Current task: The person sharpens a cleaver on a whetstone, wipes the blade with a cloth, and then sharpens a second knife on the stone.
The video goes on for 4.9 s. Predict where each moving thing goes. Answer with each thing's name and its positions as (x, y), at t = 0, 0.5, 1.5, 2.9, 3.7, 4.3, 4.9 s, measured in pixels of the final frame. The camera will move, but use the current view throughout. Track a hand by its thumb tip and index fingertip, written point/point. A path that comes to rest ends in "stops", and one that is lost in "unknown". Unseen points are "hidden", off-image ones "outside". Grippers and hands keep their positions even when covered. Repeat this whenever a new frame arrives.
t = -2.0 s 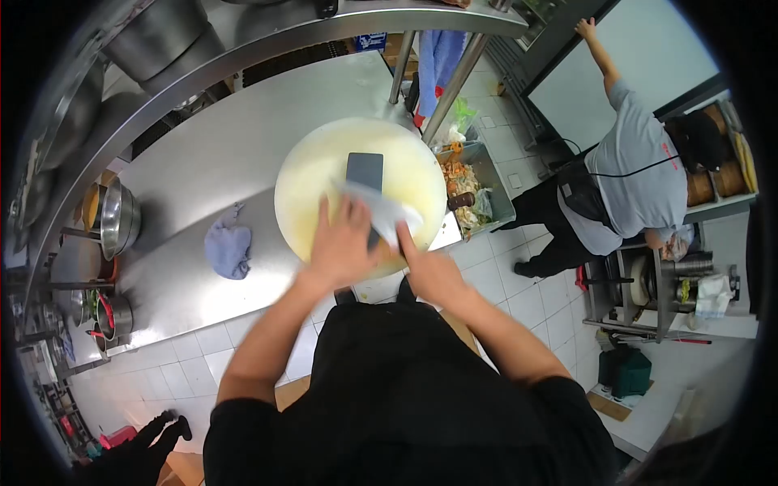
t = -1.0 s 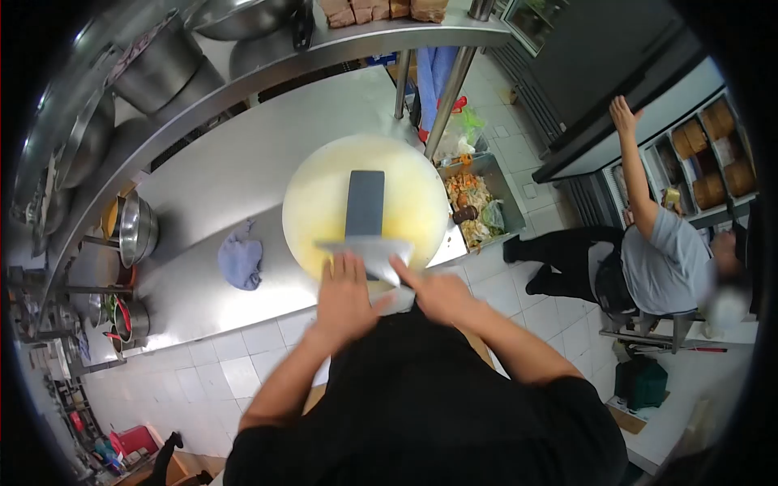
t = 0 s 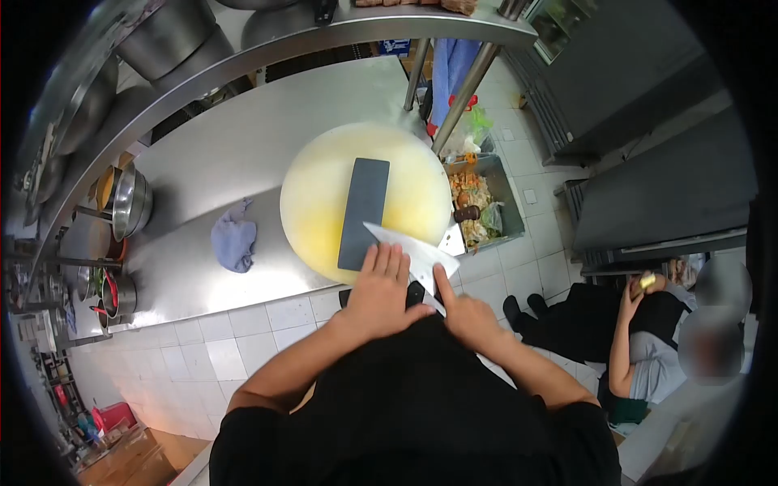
steel chef's knife with dark handle: (418, 255) (404, 253) (363, 243) (358, 219) (367, 246) (408, 223) (419, 179)
left hand: (429, 308)/(400, 252) (414, 298)/(384, 247) (388, 292)/(346, 251) (377, 264)/(339, 224) (386, 284)/(348, 246) (414, 268)/(390, 221) (430, 217)/(404, 171)
right hand: (452, 303)/(444, 257) (441, 300)/(429, 255) (417, 260)/(385, 229) (409, 237)/(382, 202) (421, 258)/(392, 219) (453, 248)/(436, 209) (458, 216)/(451, 177)

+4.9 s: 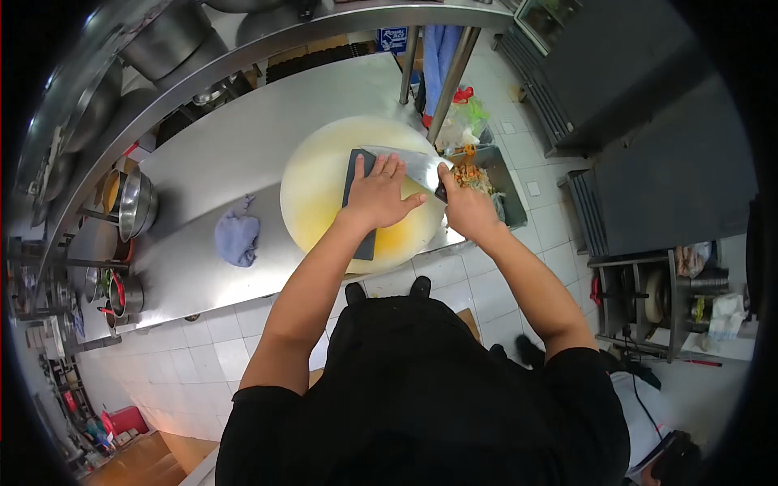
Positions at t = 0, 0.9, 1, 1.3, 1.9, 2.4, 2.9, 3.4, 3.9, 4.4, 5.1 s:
steel chef's knife with dark handle: (413, 166) (352, 181) (350, 180) (351, 207) (363, 166) (398, 163) (408, 172) (400, 188) (356, 208) (357, 206) (400, 182)
left hand: (425, 202)/(399, 160) (367, 209)/(334, 182) (365, 215)/(332, 190) (375, 251)/(338, 215) (379, 195)/(346, 167) (405, 196)/(379, 162) (425, 199)/(390, 162) (417, 222)/(382, 185) (373, 239)/(336, 210) (379, 242)/(340, 214) (410, 217)/(383, 183)
right hand: (455, 202)/(446, 164) (401, 202)/(375, 166) (401, 203)/(374, 167) (406, 221)/(374, 190) (411, 191)/(386, 155) (439, 192)/(422, 153) (452, 205)/(439, 166) (444, 220)/(431, 180) (407, 227)/(379, 189) (411, 226)/(382, 186) (449, 212)/(430, 170)

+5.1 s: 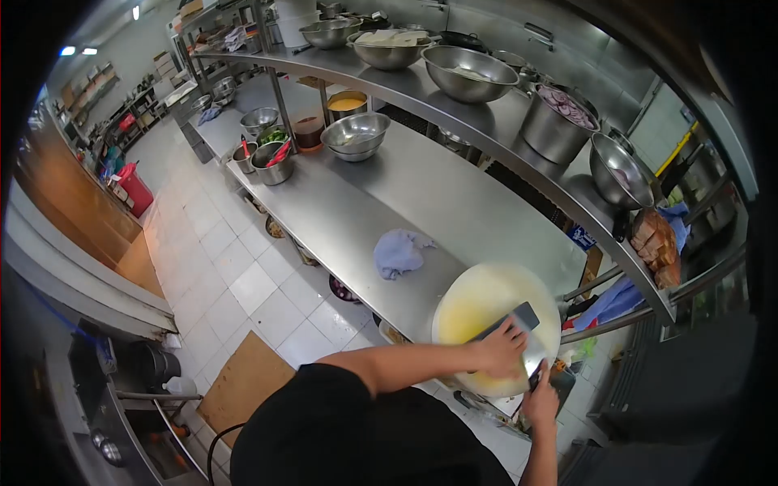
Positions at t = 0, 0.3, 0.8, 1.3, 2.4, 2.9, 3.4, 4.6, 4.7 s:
steel chef's knife with dark handle: (530, 349) (513, 361) (490, 340) (493, 347) (532, 346) (541, 355) (524, 316) (511, 344) (505, 362)
left hand: (516, 374)/(521, 339) (499, 391)/(502, 353) (483, 371)/(478, 333) (484, 383)/(483, 341) (524, 372)/(529, 332) (529, 382)/(539, 342) (521, 341)/(519, 302) (493, 382)/(500, 338) (488, 397)/(497, 352)
right hand: (531, 392)/(549, 359) (513, 406)/(533, 370) (503, 384)/(510, 344) (510, 385)/(518, 347) (529, 388)/(549, 360) (527, 399)/(553, 374) (519, 359)/(539, 330) (513, 391)/(531, 353) (506, 405)/(525, 367)

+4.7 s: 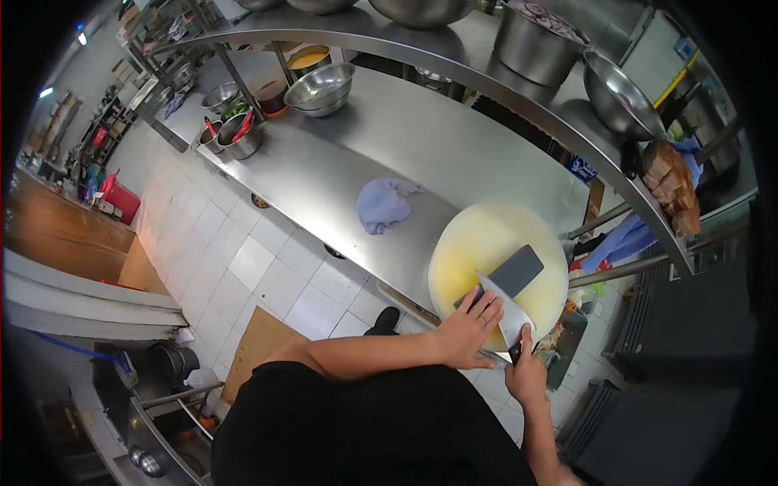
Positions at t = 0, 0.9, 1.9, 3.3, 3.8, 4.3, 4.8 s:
steel chef's knife with dark handle: (509, 315) (511, 314) (483, 306) (521, 316) (503, 290) (496, 292) (500, 298)
left hand: (493, 356)/(499, 305) (501, 353)/(504, 303) (472, 344)/(474, 294) (500, 347)/(516, 301) (489, 322)/(493, 277) (479, 337)/(486, 290) (480, 340)/(489, 291)
right hand: (515, 361)/(532, 319) (509, 365)/(532, 326) (501, 338)/(510, 306) (513, 364)/(536, 328) (510, 335)/(520, 296) (515, 335)/(513, 295) (518, 342)/(521, 301)

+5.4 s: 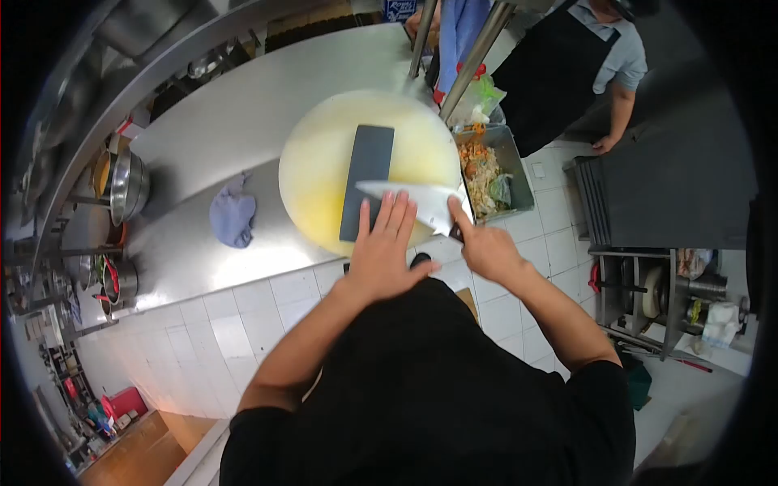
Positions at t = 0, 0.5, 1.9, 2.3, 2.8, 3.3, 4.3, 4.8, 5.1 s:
steel chef's knife with dark handle: (423, 203) (384, 201) (397, 207) (365, 194) (366, 196) (390, 204) (385, 204) (357, 217) (365, 154)
left hand: (435, 257)/(407, 199) (399, 247)/(363, 197) unknown
right hand: (471, 241)/(457, 195) (437, 234)/(414, 188) (445, 237)/(426, 191) (419, 219)/(387, 182) (421, 220)/(389, 181) (444, 236)/(418, 189) (437, 239)/(415, 192) (415, 232)/(378, 193) (413, 180)/(388, 137)

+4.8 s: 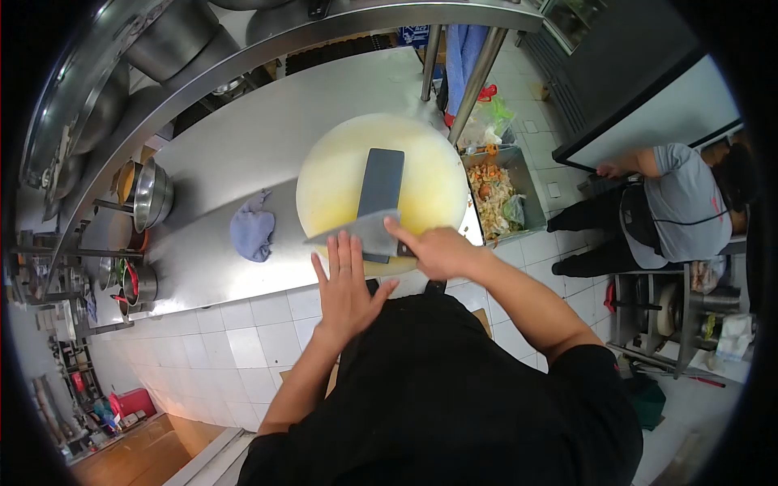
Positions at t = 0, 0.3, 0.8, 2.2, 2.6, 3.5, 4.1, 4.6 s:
steel chef's knife with dark handle: (368, 236) (377, 177) (427, 178) (383, 165) (372, 196) (397, 234) (441, 200) (387, 179)
left hand: (391, 274)/(351, 232) (396, 213)/(357, 171) (439, 218)/(411, 170) (399, 191)/(363, 153) (394, 239)/(355, 198) (420, 287)/(381, 233) (449, 242)/(424, 188) (401, 213)/(366, 169)
right hand: (423, 251)/(388, 213) (422, 202)/(398, 160) (465, 221)/(458, 173) (421, 200)/(406, 156) (418, 231)/(395, 189) (448, 268)/(424, 223) (474, 244)/(472, 197) (423, 218)/(414, 171)

